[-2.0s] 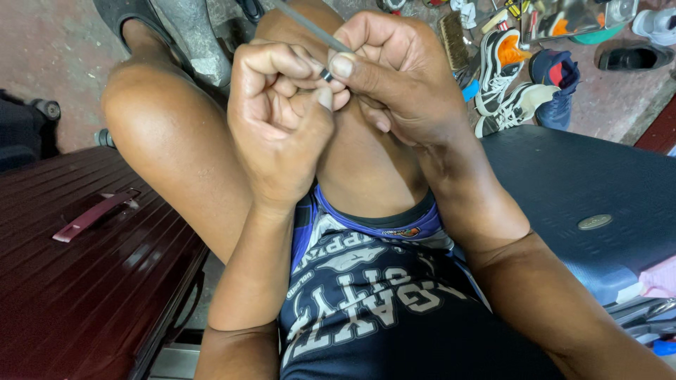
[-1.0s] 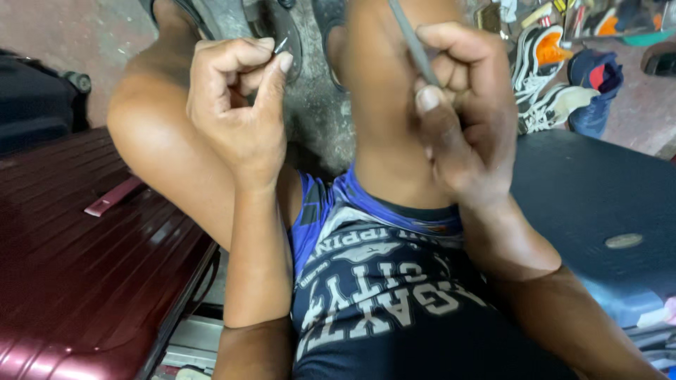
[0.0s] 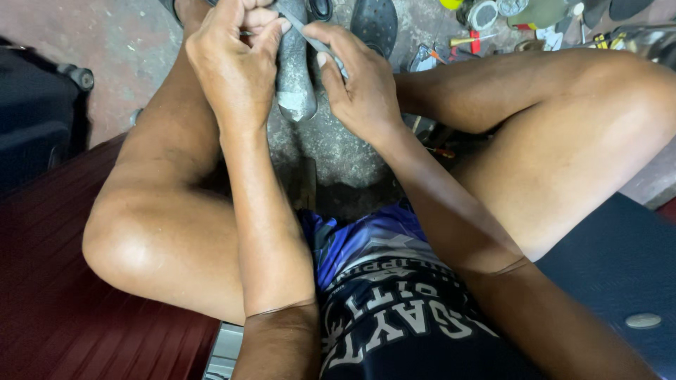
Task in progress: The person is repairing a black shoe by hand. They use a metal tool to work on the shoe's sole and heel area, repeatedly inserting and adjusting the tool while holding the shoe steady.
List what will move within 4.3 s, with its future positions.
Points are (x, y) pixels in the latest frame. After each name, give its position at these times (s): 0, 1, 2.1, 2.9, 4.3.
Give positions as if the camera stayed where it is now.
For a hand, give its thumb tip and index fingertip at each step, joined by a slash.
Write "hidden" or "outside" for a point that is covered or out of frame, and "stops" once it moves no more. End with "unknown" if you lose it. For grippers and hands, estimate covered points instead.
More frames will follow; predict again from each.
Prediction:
left hand: (281, 19)/(262, 0) (269, 20)/(264, 10) (275, 28)/(271, 26) (279, 31)/(271, 31) (270, 29)/(259, 38)
right hand: (327, 61)/(313, 30) (318, 70)/(311, 38) (314, 52)/(310, 20) (316, 65)/(309, 33) (318, 67)/(313, 35)

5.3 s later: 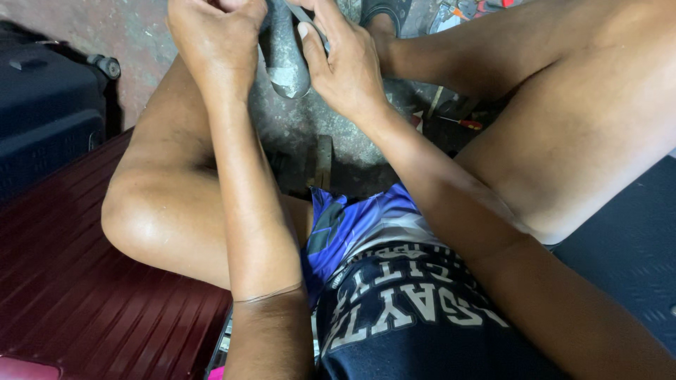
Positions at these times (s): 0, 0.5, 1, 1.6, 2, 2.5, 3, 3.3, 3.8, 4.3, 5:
left hand: outside/(229, 18) outside/(250, 13) outside/(238, 13) (259, 0)/outside outside/(247, 8) (258, 2)/(245, 3) (262, 4)/(247, 16) (263, 2)/(250, 16) (257, 9)/(245, 17) (263, 7)/(248, 18) (285, 8)/(272, 6)
right hand: (303, 27)/outside (306, 33)/outside (301, 35)/(294, 2) (301, 25)/outside (300, 30)/(292, 3) (314, 35)/(306, 8) (305, 29)/(295, 2) (305, 31)/(294, 6) (306, 26)/(319, 25) (297, 2)/(311, 11) (308, 0)/(316, 20)

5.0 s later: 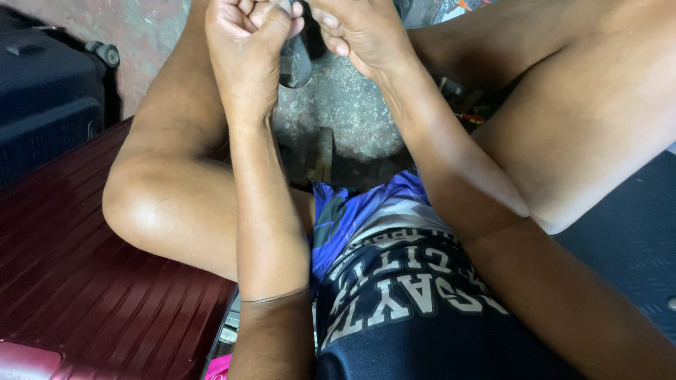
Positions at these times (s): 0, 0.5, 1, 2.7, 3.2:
left hand: outside outside/(265, 1) outside/(264, 6) outside outside/(258, 2)

